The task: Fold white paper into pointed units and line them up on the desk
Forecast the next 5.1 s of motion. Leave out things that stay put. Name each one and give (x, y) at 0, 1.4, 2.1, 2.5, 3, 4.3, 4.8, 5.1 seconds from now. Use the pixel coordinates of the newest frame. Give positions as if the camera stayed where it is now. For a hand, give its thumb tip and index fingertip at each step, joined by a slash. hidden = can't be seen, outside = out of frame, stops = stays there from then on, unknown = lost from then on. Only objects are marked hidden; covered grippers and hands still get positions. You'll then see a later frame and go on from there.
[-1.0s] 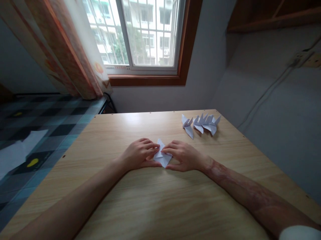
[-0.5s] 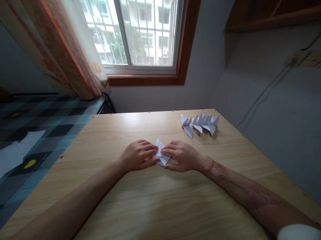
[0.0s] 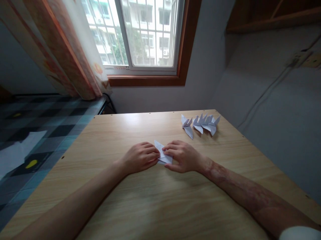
left hand: (159, 159)/(160, 159) (157, 155)/(162, 156) (160, 154)/(161, 154) (160, 156)/(163, 152) (157, 153)/(160, 154) (156, 147)/(156, 148) (154, 147)/(153, 148) (153, 151)/(156, 152)
right hand: (165, 167)/(163, 157) (167, 154)/(166, 154) (168, 162)/(165, 160) (168, 161)/(163, 160) (166, 160)/(165, 158) (168, 158)/(169, 162) (168, 163)/(166, 159) (169, 159)/(168, 160)

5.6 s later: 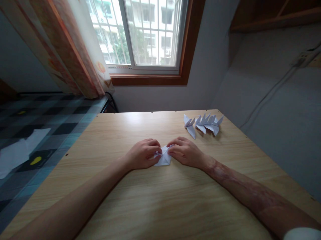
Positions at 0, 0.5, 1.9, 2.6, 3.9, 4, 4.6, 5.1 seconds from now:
white folded paper: (164, 156) (165, 155) (164, 154) (165, 153) (166, 150) stops
left hand: (160, 156)/(162, 156) (161, 156)/(164, 156) (159, 162)/(164, 151) (161, 156)/(162, 157) (163, 150)/(163, 152) (162, 150)/(164, 153) (162, 152)/(168, 154) (162, 156)/(168, 154)
right hand: (170, 153)/(168, 155) (170, 154)/(165, 146) (172, 154)/(167, 156) (170, 157)/(168, 157) (172, 153)/(169, 153) stops

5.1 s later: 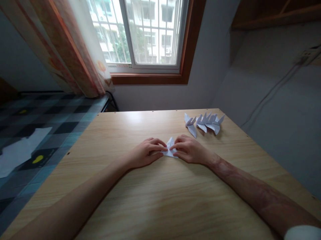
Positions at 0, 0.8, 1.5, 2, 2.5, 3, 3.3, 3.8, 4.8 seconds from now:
white folded paper: (170, 149) (169, 150) (168, 153) (169, 150) (169, 152) (168, 148) (168, 147) (166, 148) (162, 148)
left hand: (163, 154)/(169, 153) (161, 150)/(168, 150) (163, 155)/(159, 156) (161, 155)/(168, 149) (163, 160)/(169, 148) (163, 156)/(165, 151) (169, 155)/(165, 152) (162, 156)/(162, 153) (157, 146)/(153, 147)
right hand: (174, 155)/(170, 152) (174, 154)/(170, 147) (175, 153)/(179, 157) (175, 150)/(172, 149) (176, 160)/(171, 148) (176, 152)/(174, 152) (175, 152)/(172, 152) (172, 153)/(169, 152) (172, 163)/(163, 154)

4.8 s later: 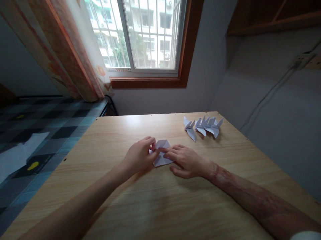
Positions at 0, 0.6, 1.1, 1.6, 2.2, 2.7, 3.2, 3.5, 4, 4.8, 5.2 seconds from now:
left hand: (156, 150)/(152, 152) (162, 146)/(160, 144) (159, 151)/(160, 146) (159, 151)/(160, 147) (157, 163)/(162, 148) (158, 154)/(156, 153) (156, 155)/(157, 155) (155, 155)/(157, 156) (157, 144)/(154, 147) (157, 147)/(157, 145) (157, 160)/(162, 152)
right hand: (172, 169)/(163, 159) (169, 177)/(158, 157) (169, 178)/(157, 157) (169, 170)/(159, 158) (169, 176)/(157, 157) (170, 178)/(156, 159) (169, 177)/(158, 152) (169, 178)/(158, 154) (168, 179)/(157, 158) (169, 176)/(154, 162) (164, 184)/(152, 161)

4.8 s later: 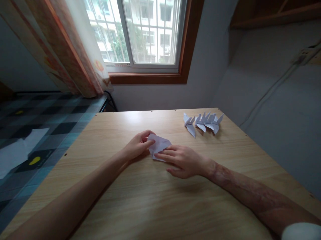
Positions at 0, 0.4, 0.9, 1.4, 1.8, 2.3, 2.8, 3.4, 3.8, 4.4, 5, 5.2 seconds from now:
white folded paper: (159, 147) (160, 146) (158, 145) (158, 146) (160, 147) (162, 151) (160, 155) (161, 158) (161, 160) (160, 158) (161, 156) (163, 149)
left hand: (157, 142)/(156, 141) (156, 156)/(161, 147) (158, 145)/(157, 146) (161, 142)/(156, 144) (157, 144)/(155, 148) (157, 140)/(153, 148) (158, 140)/(155, 151) (161, 151)/(160, 154) (161, 152)/(160, 155) (159, 155)/(165, 152) (154, 182)/(167, 155) (157, 165)/(160, 160)
right hand: (168, 170)/(154, 157) (164, 179)/(151, 157) (167, 163)/(155, 154) (168, 163)/(158, 160) (169, 162)/(160, 159) (174, 142)/(170, 140) (165, 154)/(164, 156) (167, 153)/(164, 148) (167, 153)/(168, 155) (167, 158)/(164, 152) (165, 160)/(166, 151) (166, 155)/(169, 148)

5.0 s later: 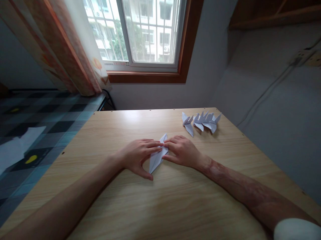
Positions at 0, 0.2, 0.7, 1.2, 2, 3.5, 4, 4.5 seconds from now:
white folded paper: (159, 155) (161, 147) (162, 138) (164, 144) (160, 149) stops
left hand: (152, 180)/(165, 154) (155, 164)/(158, 158) (152, 134)/(150, 138) (155, 142)/(154, 142) (152, 145)/(159, 137) (140, 155)/(155, 150) unknown
right hand: (163, 159)/(164, 149) (164, 154)/(167, 147) (170, 142)/(170, 135) (172, 142)/(170, 139) (166, 152)/(166, 148) (164, 167)/(165, 150) stops

